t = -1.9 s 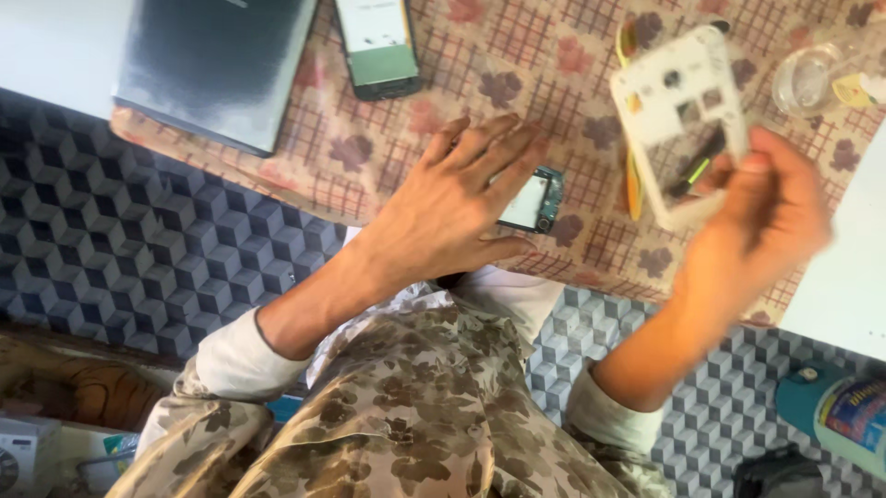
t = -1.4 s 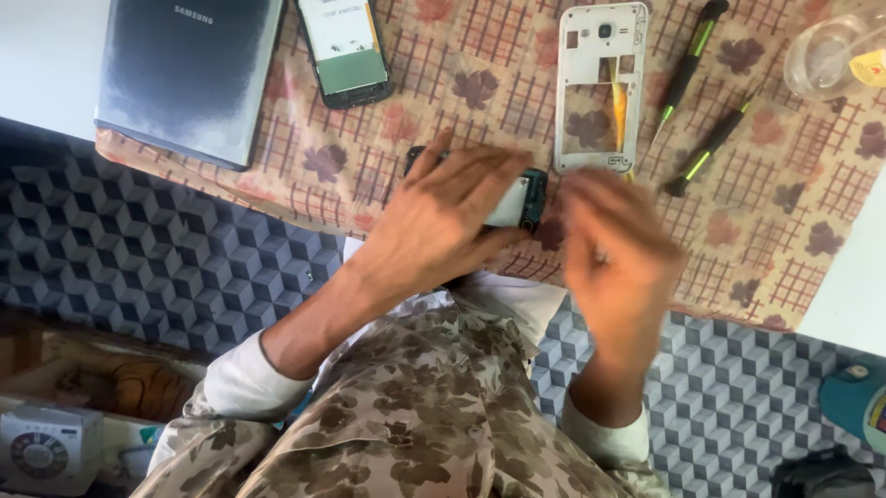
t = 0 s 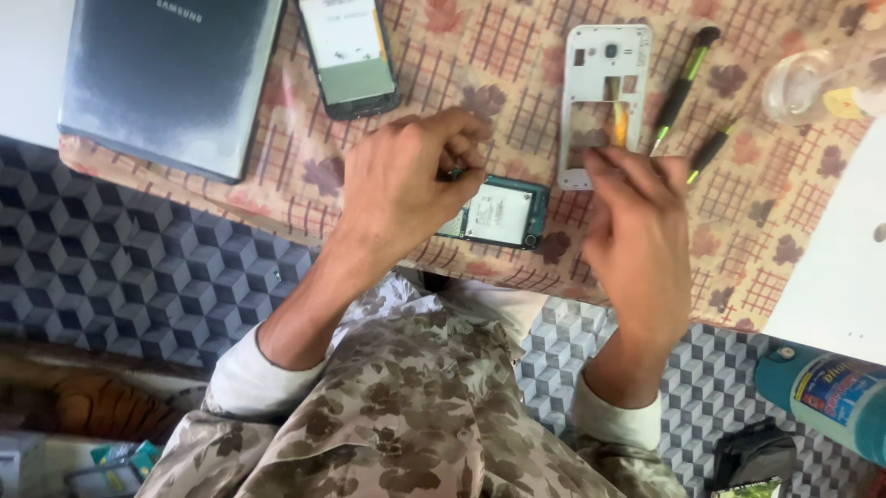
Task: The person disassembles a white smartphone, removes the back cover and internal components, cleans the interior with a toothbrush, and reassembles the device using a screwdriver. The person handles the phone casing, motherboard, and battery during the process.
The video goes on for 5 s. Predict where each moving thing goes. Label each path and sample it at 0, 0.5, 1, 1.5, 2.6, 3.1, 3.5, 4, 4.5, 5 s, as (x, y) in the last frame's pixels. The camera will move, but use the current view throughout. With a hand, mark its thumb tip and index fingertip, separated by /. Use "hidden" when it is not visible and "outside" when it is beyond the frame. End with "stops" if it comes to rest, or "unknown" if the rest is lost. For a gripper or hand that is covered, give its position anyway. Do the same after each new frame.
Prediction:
white phone frame casing: (605, 107) (534, 148) (496, 186) (496, 189) (475, 192) (476, 193) (477, 193) (480, 200) (485, 204) (474, 219)
left hand: (472, 165)/(479, 135) (405, 115)/(428, 91) (421, 179)/(414, 154) (412, 176)/(412, 143) (398, 180)/(409, 148) (397, 183)/(405, 150) (403, 183)/(405, 148) (422, 216)/(408, 153) (461, 241)/(466, 187) (428, 242)/(459, 203)
right hand: (611, 204)/(592, 154) (585, 227)/(550, 222) (574, 194)/(544, 197) (563, 243)/(591, 170) (531, 251)/(550, 167) (530, 251)/(577, 145) (532, 259)/(558, 162) (539, 242)/(547, 195) (534, 251)/(551, 203) (488, 255)/(509, 205)

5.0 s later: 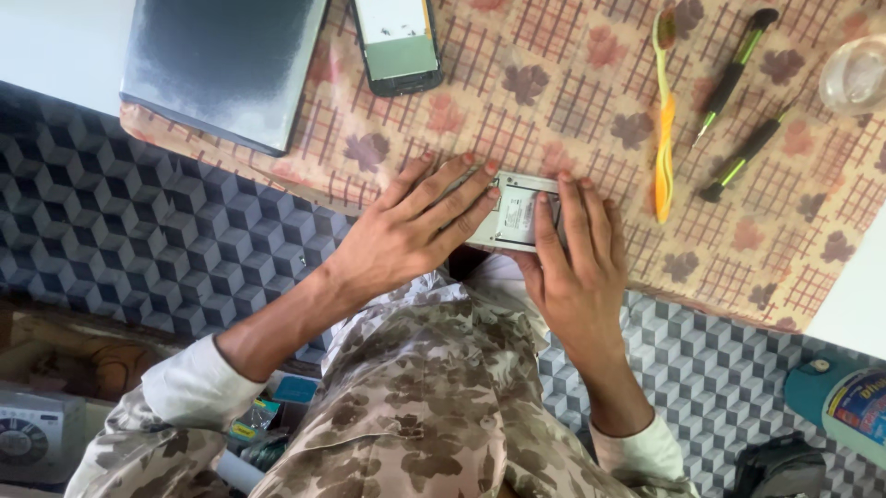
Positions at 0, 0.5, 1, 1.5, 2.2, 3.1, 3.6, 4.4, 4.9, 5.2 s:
white phone frame casing: (503, 210) (530, 187) (541, 151) (539, 164) (534, 175) (524, 183) (551, 193) (534, 188) stops
phone body with motherboard: (512, 214) (531, 189) (543, 151) (542, 164) (534, 177) (524, 191) (563, 194) (547, 190) (562, 193) (562, 193)
left hand: (454, 233)/(488, 194) (499, 146)/(502, 131) (503, 151)/(476, 142) (495, 162)/(459, 161) (483, 159)/(462, 154) (464, 167)/(463, 144) (469, 190)/(503, 177) (480, 186)/(508, 91) (444, 129)/(441, 61) (110, 90)/(103, 92)
right hand: (513, 248)/(538, 197) (584, 190)/(593, 167) (595, 164)/(629, 114) (593, 183)/(606, 161) (579, 206)/(600, 163) (565, 212)/(588, 206) (607, 207)/(616, 195) (583, 231)/(595, 202) (713, 223)/(721, 222) (763, 212)/(787, 206)

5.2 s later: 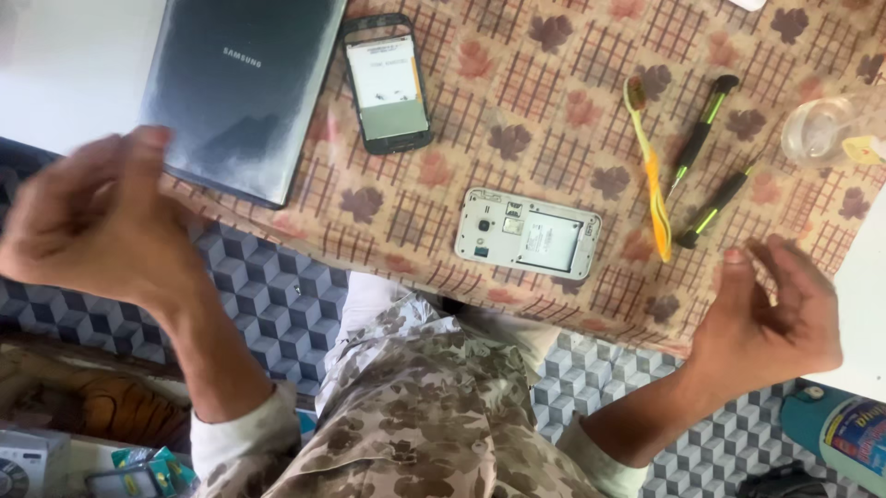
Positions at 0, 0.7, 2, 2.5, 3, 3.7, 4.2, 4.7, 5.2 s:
black phone screen assembly: (386, 83) (386, 83) (414, 159) (420, 161) (428, 160) (406, 156) stops
black and green screwdriver: (702, 130) (747, 143) (469, 170) (472, 177) (477, 191) (637, 250) (700, 285) (705, 288) (662, 313)
left hand: (128, 152)/(122, 154) (213, 161)/(154, 116) (398, 189)/(387, 154) (396, 192)/(381, 153) (401, 197)/(390, 167) (525, 246)/(535, 229) (536, 272)/(549, 250) (541, 275)/(554, 250) (534, 265)/(544, 250)
right hand: (746, 257)/(767, 252) (759, 131)/(797, 103) (491, 171)/(560, 145) (497, 180)/(564, 153) (519, 187)/(587, 163) (656, 256)/(748, 232) (677, 292)/(806, 307) (671, 290)/(784, 306) (639, 307)/(746, 335)

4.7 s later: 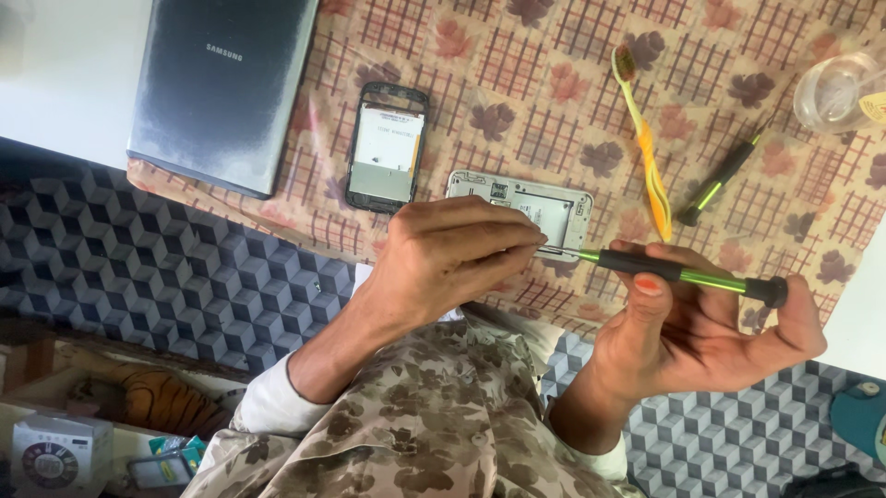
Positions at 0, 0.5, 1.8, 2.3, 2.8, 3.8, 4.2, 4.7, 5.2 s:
white phone frame casing: (526, 213) (526, 213) (515, 209) (509, 210) (498, 210) (497, 214) (499, 212) (501, 211) (504, 220)
phone body with motherboard: (544, 219) (544, 219) (535, 212) (529, 211) (519, 215) (514, 217) (514, 213) (514, 214) (515, 221)
black and green screwdriver: (671, 270) (625, 291) (563, 256) (551, 249) (537, 240) (504, 250) (510, 231) (530, 253) (550, 227)
left hand: (523, 263)/(533, 237) (516, 253)/(526, 238) (496, 265)/(495, 225) (483, 256)/(488, 228) (473, 257)/(479, 232) (468, 260)/(472, 242) (468, 256)/(473, 230) stops
right hand: (652, 275)/(770, 288) (618, 293)/(725, 319) (558, 260)/(618, 261) (537, 252)/(594, 242) (518, 261)/(572, 235) (495, 257)/(519, 225) (499, 264)/(520, 226) (538, 276)/(512, 208) (590, 269)/(536, 227)

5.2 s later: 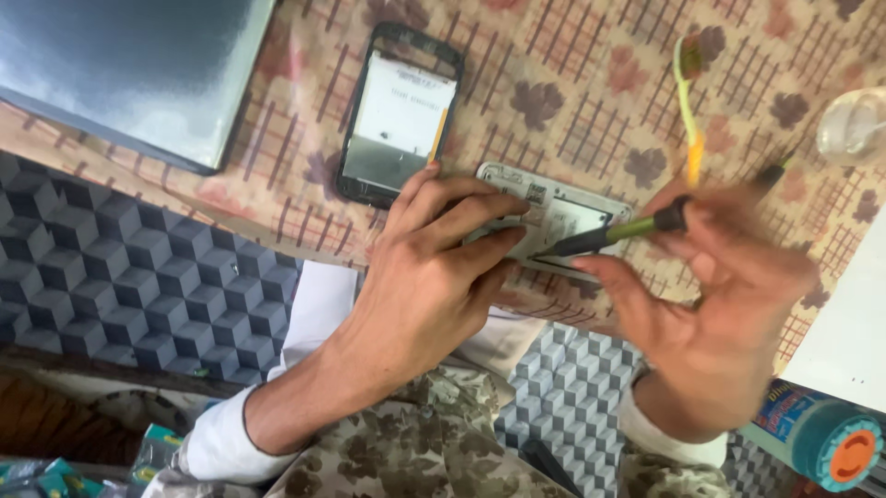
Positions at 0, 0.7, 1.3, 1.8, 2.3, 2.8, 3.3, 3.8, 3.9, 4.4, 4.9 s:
white phone frame casing: (551, 221) (544, 215) (546, 219) (480, 225) (480, 225) (480, 225) (480, 225) (526, 229) stops
phone body with motherboard: (569, 224) (561, 218) (561, 235) hidden hidden hidden (551, 243) stops
black and green screwdriver: (609, 235) (602, 253) (604, 283) (536, 230) (524, 202) (548, 207) (637, 229) stops
left hand: (495, 266)/(517, 234) (502, 258)/(515, 227) (500, 266)/(511, 237) (331, 192)/(317, 157) (341, 190)/(326, 157) (342, 198)/(333, 161) (483, 282)/(462, 207) (500, 288)/(488, 209) (504, 291)/(489, 210) stops
right hand: (669, 292)/(582, 232) (642, 282)/(556, 257) (565, 262)/(664, 290) (512, 214)/(634, 266) (507, 186)/(602, 234) (530, 192)/(641, 233) (643, 222)/(733, 235) (625, 211)/(706, 231) (625, 210)/(709, 230) (629, 210)/(713, 230) (626, 213)/(717, 228)

